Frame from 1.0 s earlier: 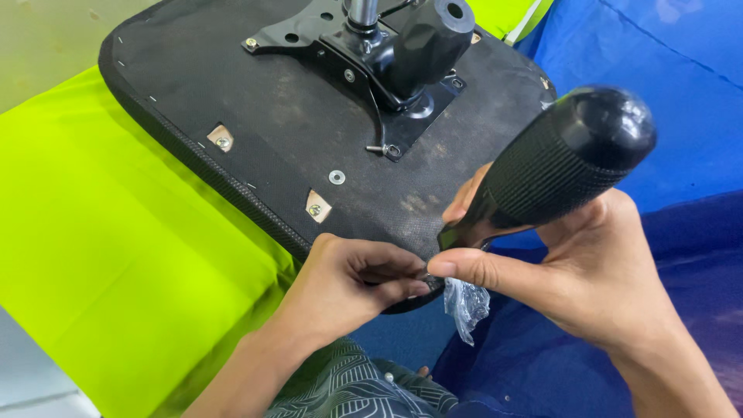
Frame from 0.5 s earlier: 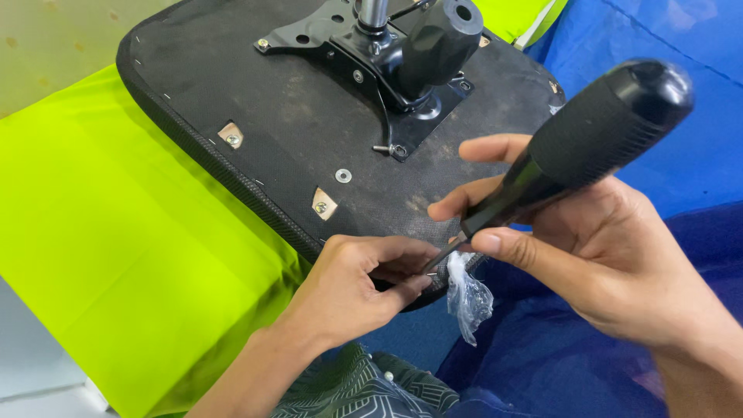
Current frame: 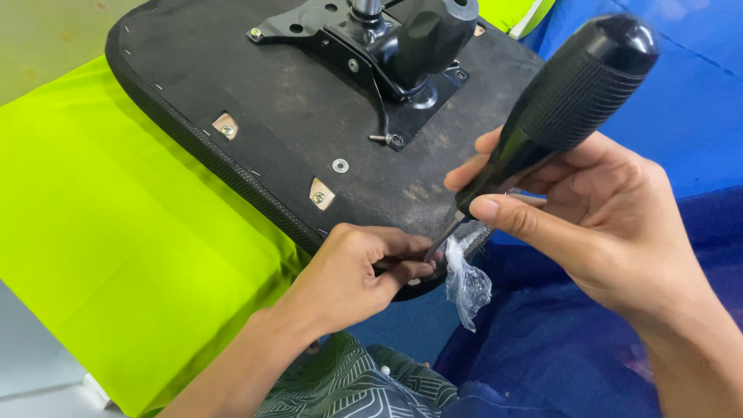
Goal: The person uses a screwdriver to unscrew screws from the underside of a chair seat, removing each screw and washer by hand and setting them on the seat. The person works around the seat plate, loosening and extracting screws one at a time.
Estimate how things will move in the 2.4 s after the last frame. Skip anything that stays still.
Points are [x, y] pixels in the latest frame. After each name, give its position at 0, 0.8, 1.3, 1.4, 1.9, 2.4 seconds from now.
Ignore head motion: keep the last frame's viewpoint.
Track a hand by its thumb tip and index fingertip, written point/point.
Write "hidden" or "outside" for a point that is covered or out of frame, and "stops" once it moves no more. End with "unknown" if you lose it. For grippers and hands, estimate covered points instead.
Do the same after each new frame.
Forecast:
black-handled screwdriver: [541, 130] [546, 143] [524, 132] [523, 127] [535, 143] [524, 124]
left hand: [426, 264]/[438, 244] [431, 260]/[443, 245] [431, 262]/[453, 263] [438, 267]/[443, 255] [420, 259]/[445, 243] [429, 265]/[446, 250]
right hand: [487, 212]/[487, 149] [472, 215]/[491, 143] [461, 224]/[469, 158] [454, 224]/[470, 157] [485, 233]/[478, 170] [457, 215]/[464, 140]

